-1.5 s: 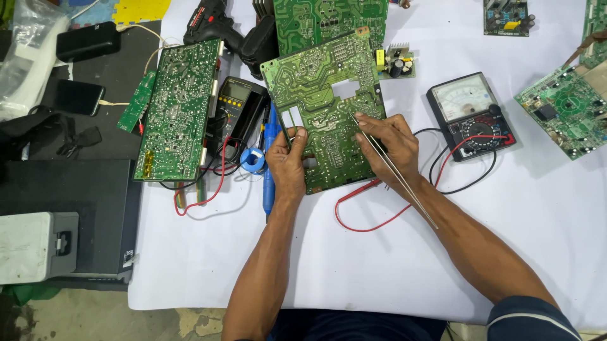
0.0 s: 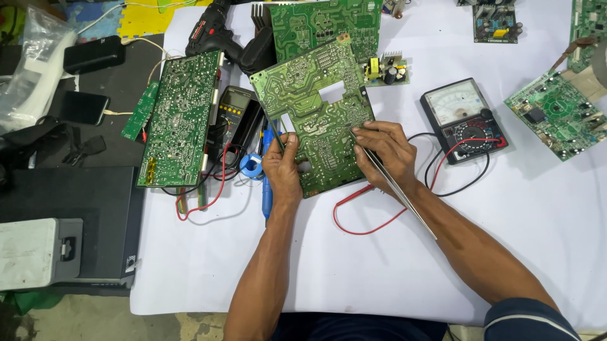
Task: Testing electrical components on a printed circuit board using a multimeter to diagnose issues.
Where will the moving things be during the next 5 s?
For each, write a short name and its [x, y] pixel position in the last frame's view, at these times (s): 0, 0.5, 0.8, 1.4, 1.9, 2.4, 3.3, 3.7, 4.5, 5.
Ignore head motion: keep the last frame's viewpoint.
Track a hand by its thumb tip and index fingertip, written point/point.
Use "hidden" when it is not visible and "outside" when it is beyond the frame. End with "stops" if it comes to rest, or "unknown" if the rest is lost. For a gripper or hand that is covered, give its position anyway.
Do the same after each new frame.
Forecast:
green circuit board with rectangular cutouts: [315, 116] [314, 115] [314, 114] [314, 114] [313, 113] [313, 111] [313, 111] [314, 114] [318, 117] [320, 129]
long metal tweezers: [396, 188] [393, 189] [394, 186] [394, 182] [391, 183] [397, 181] [396, 193] [390, 188] [384, 188] [383, 187]
left hand: [292, 137]/[294, 136] [293, 137]/[294, 136] [294, 136]/[295, 136] [294, 136]/[296, 136] [293, 137]/[294, 137] [293, 136]/[295, 136] [294, 135]/[295, 136] [293, 136]/[295, 135] [297, 136]/[297, 134] [310, 144]/[302, 147]
right hand: [354, 143]/[354, 142] [352, 144]/[351, 144] [355, 140]/[355, 139] [355, 140]/[355, 139] [354, 142]/[354, 140] [355, 140]/[355, 139] [346, 155]/[345, 154] [345, 153]/[344, 150] [341, 155]/[341, 148] [350, 145]/[344, 137]

